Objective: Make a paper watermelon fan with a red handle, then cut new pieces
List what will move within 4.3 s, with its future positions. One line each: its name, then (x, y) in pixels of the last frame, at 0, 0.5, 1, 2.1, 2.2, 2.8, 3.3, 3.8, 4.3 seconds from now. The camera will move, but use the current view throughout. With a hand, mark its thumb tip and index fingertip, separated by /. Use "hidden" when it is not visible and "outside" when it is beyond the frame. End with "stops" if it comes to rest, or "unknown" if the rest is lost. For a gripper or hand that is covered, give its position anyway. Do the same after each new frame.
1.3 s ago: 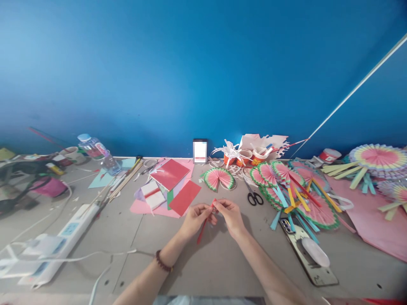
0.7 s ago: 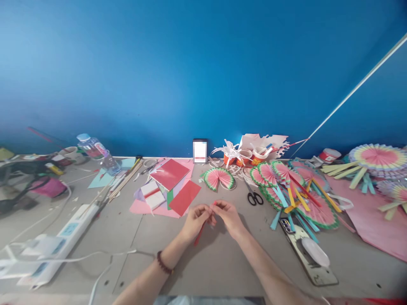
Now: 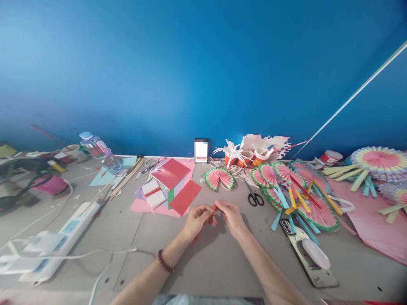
red folded paper strip: (204, 225) (205, 225) (204, 223) (208, 219) (208, 219) (209, 218) (213, 213) (214, 211) (217, 208)

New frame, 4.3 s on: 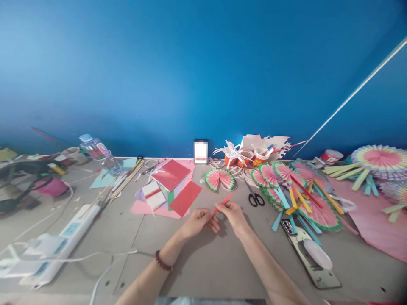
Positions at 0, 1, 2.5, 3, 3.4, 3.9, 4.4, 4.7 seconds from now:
red folded paper strip: (218, 208) (220, 206) (221, 200) (209, 214) (203, 212) (199, 213) (204, 205) (206, 210)
left hand: (215, 211)/(217, 223) (214, 210)/(217, 220) (212, 208)/(213, 217) (209, 203)/(208, 205) (201, 198)/(199, 202) (189, 191)/(188, 197) (202, 192)/(201, 198) (205, 195)/(203, 200)
right hand: (215, 203)/(220, 211) (216, 203)/(218, 210) (217, 203)/(218, 208) (207, 215)/(209, 221) (203, 223)/(205, 230) (202, 226)/(205, 229) (207, 219)/(206, 224) (224, 206)/(219, 205)

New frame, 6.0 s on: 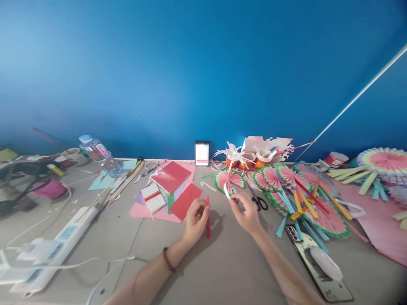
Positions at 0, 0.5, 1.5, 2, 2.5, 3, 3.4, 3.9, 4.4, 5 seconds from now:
thin white tape roll: (228, 192) (215, 199) (225, 196) (226, 203) (229, 210) stops
left hand: (208, 207)/(208, 211) (211, 213)/(213, 215) (206, 206)/(209, 207) (212, 206)/(215, 205) (216, 210)/(217, 211) (217, 213)/(219, 213) (218, 215)/(220, 215) (218, 216)/(220, 216) (218, 215)/(220, 219) (220, 217)/(222, 220)
right hand: (233, 201)/(231, 200) (223, 208)/(220, 209) (224, 204)/(222, 205) (229, 198)/(229, 200) (226, 208)/(225, 212) (225, 209)/(224, 214) stops

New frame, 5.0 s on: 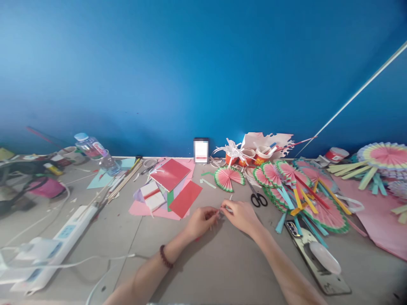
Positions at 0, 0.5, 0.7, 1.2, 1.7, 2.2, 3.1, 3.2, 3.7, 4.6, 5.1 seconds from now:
red folded paper strip: (212, 219) (213, 215) (213, 213) (213, 215) (211, 219) (213, 215) (194, 218) (194, 218) (194, 218) (206, 211) (207, 210)
thin white tape roll: (229, 206) (228, 206) (229, 206) (231, 205) (231, 203) (229, 205) (223, 205) (222, 204) (220, 203) (222, 202) (200, 181)
left hand: (219, 214)/(222, 217) (216, 212)/(219, 222) (216, 212)/(221, 217) (217, 213)/(223, 214) (219, 213)/(224, 214) (220, 213)/(219, 217) (212, 212)/(217, 214) (212, 212)/(216, 214) (212, 211)/(214, 214) (209, 209)/(214, 202) (209, 209)/(213, 204)
right hand: (223, 208)/(223, 211) (224, 209)/(223, 211) (225, 208)/(223, 209) (229, 206)/(227, 207) (227, 204)/(227, 203) (223, 206)/(225, 209) (218, 210)/(218, 214) (219, 210)/(218, 214) (219, 210)/(219, 214) (217, 201)/(222, 210) (200, 183)/(201, 187)

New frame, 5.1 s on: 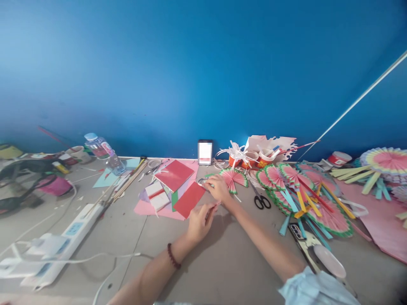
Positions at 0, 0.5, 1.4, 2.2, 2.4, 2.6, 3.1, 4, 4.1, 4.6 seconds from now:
red folded paper strip: (212, 211) (207, 204) (216, 208) (212, 210) (213, 210) (213, 210) (213, 209) (211, 215) (212, 213) (214, 209)
small white tape backing strip: (217, 205) (210, 196) (220, 201) (214, 197) (214, 198) (214, 199) (216, 199) (212, 194) (213, 196) (214, 198)
left hand: (214, 209)/(217, 205) (208, 200)/(210, 206) (218, 208)/(221, 211) (214, 209)/(218, 209) (214, 209)/(217, 208) (215, 210)/(218, 208) (215, 210)/(220, 207) (213, 203)/(218, 204) (214, 204)/(218, 205) (215, 207)/(220, 210)
right hand: (204, 184)/(205, 188) (209, 177)/(204, 184) (222, 197)/(223, 201) (220, 205)/(214, 204) (220, 206)/(214, 205) (222, 206)/(215, 206) (222, 204)/(218, 205) (219, 207)/(211, 200) (220, 205)/(213, 202) (222, 205)/(215, 205)

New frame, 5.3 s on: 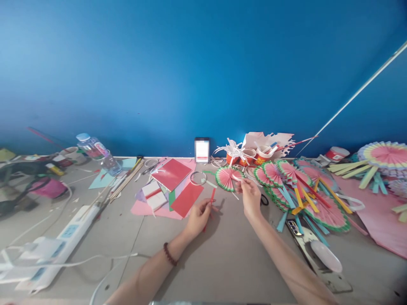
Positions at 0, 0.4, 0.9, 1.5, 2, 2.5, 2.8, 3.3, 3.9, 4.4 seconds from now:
red folded paper strip: (210, 208) (210, 204) (205, 199) (211, 203) (211, 203) (210, 203) (210, 204) (208, 212) (211, 206) (211, 210)
left hand: (212, 202)/(216, 202) (211, 202)/(216, 203) (206, 199)/(211, 197) (211, 203)/(217, 203) (211, 202)/(217, 202) (211, 201)/(216, 202) (212, 202)/(216, 202) (212, 201)/(217, 202) (212, 201)/(218, 207) (213, 203)/(220, 210)
right hand: (240, 182)/(240, 183) (206, 184)/(207, 185) (205, 179)/(201, 181) (217, 195)/(218, 194) (219, 197)/(216, 191) (219, 196)/(215, 191) (221, 197)/(215, 191) (220, 201)/(212, 193) (216, 197)/(215, 196) (217, 199)/(213, 199)

